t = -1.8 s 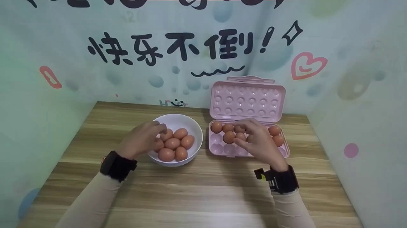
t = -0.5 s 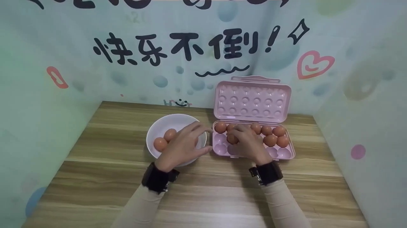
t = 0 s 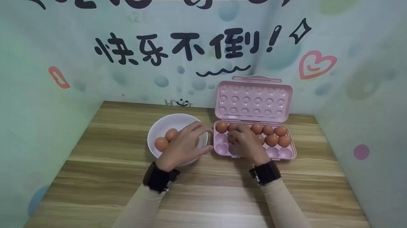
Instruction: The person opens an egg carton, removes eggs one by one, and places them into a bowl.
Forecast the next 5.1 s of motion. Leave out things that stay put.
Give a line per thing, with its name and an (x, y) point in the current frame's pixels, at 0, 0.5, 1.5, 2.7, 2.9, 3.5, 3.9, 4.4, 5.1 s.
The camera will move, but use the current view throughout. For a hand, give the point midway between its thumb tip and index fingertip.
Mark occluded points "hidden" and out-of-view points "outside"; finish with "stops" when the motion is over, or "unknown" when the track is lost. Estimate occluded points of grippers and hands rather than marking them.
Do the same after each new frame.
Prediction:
brown egg: (233, 138) (233, 138) (229, 132) (210, 136) (202, 133) (172, 129) (164, 133) (166, 135) (166, 138)
left hand: (212, 135) (211, 135) (211, 132) (212, 132) (205, 129) (175, 127) (164, 129) (165, 130) (168, 131)
right hand: (231, 138) (230, 137) (227, 127) (222, 130) (228, 127) (238, 123) (237, 124) (238, 124) (243, 125)

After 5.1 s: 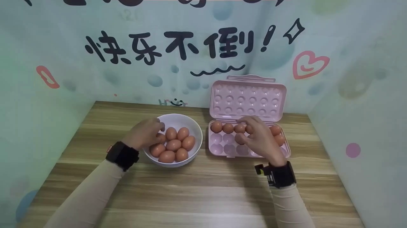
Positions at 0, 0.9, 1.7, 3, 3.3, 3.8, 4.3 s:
brown egg: (240, 138) (240, 138) (239, 138) (219, 136) (217, 137) (189, 125) (164, 125)
left hand: (161, 131) (192, 133) (203, 139) (219, 132) (216, 133) (190, 123) (165, 120)
right hand: (237, 125) (239, 138) (240, 139) (219, 131) (217, 132) (227, 126) (231, 124)

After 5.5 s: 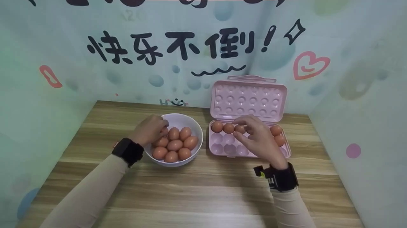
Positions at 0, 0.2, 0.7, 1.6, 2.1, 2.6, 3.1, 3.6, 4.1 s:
brown egg: hidden hidden (253, 139) (253, 139) (239, 135) (222, 142) (217, 144) (188, 125) (171, 132)
left hand: (164, 125) (164, 125) (181, 127) (204, 138) (213, 135) (221, 137) (218, 138) (190, 121) (173, 127)
right hand: (233, 125) (236, 123) (249, 130) (254, 139) (236, 131) (224, 136) (221, 138) (237, 128) (241, 127)

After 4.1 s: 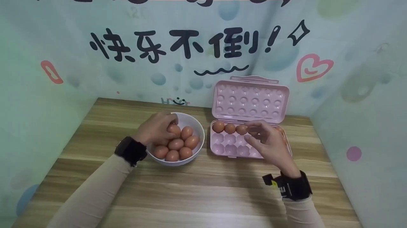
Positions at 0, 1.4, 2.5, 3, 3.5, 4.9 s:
brown egg: (268, 140) (268, 140) (266, 140) (266, 140) (268, 135) (225, 143)
left hand: (175, 126) (186, 128) (206, 134) (211, 137) (213, 136) (225, 137)
right hand: (244, 127) (259, 126) (263, 136) (268, 141) (263, 133) (227, 138)

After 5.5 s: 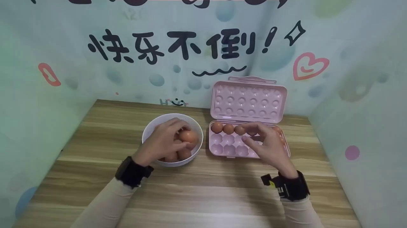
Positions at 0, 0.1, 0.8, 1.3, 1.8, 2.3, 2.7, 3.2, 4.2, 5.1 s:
brown egg: (188, 136) (182, 136) (163, 143) stops
brown egg: hidden hidden hidden hidden hidden (278, 141) (277, 141) (277, 141) (246, 129) (219, 144)
left hand: (188, 133) (183, 133) (167, 138) (168, 138) (172, 135) (195, 135) (210, 140) (212, 140) (213, 134) (218, 140)
right hand: (241, 129) (243, 128) (248, 126) (251, 124) (264, 121) (273, 129) (273, 138) (275, 140) (246, 125) (218, 139)

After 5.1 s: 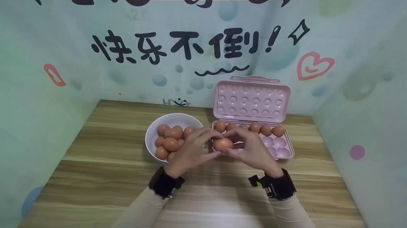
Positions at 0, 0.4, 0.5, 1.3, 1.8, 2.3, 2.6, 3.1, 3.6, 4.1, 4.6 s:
brown egg: (223, 144) (216, 141) (211, 138) (185, 134) (184, 135) (185, 136) (186, 136) (186, 136) hidden hidden hidden
left hand: (222, 140) (215, 137) (210, 134) (184, 132) (186, 131) (187, 132) (190, 132) (199, 135) (202, 137) stops
right hand: (221, 140) (223, 137) (226, 135) (234, 129) (235, 130) (238, 129) (238, 128) (232, 121) (221, 121) (218, 123) (217, 121)

